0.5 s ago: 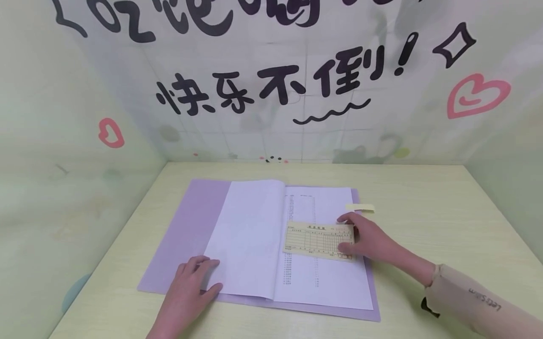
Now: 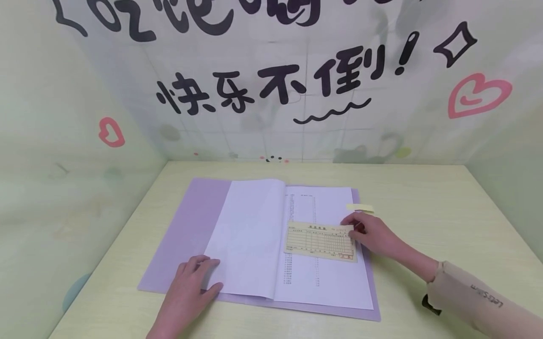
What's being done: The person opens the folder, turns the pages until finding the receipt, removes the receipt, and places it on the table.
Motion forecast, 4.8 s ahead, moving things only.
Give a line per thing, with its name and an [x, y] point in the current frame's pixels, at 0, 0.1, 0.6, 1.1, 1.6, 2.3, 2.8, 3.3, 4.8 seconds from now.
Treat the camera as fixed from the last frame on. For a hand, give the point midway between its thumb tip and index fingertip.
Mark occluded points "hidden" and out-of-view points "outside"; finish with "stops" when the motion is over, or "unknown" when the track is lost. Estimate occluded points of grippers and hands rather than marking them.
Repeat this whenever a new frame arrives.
yellow paper receipt: [320, 241] [320, 241] [325, 243] [334, 241] [353, 241] [383, 241] [402, 239] [409, 240] [413, 239]
right hand: [339, 228] [339, 229] [344, 229] [352, 227] [372, 226] [403, 225] [420, 224] [427, 225] [429, 226]

